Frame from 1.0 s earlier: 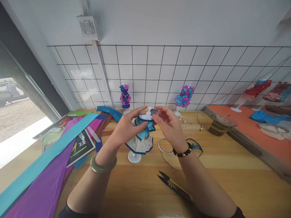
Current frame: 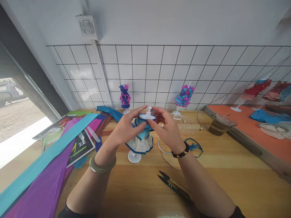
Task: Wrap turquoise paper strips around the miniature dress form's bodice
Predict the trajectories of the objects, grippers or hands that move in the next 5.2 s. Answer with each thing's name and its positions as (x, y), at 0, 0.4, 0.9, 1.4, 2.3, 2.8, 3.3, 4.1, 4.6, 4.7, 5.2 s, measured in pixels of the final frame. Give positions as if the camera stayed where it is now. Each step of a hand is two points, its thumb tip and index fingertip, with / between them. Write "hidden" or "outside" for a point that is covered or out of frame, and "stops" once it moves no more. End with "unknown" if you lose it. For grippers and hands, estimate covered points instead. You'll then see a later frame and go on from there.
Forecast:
miniature dress form with turquoise and white dress: (140, 136) (140, 135) (141, 136) (140, 135) (141, 135) (140, 134) (140, 134) (140, 135) (139, 135) (138, 134) (140, 127)
left hand: (145, 123)/(148, 106) (144, 123)/(146, 105) (146, 124)/(148, 106) (144, 122)/(143, 100) (143, 122)/(144, 103) (142, 120)/(141, 100) (141, 119)/(140, 100) (141, 121)/(142, 102) (144, 119)/(143, 103) (143, 118)/(141, 102) (139, 113)/(134, 100)
right hand: (149, 120)/(152, 109) (152, 118)/(152, 109) (147, 121)/(151, 109) (150, 120)/(149, 113) (149, 120)/(149, 110) (157, 112)/(154, 109) (154, 114)/(149, 111) (149, 120)/(147, 112) (147, 121)/(147, 112) (147, 121)/(147, 111) (150, 118)/(150, 111)

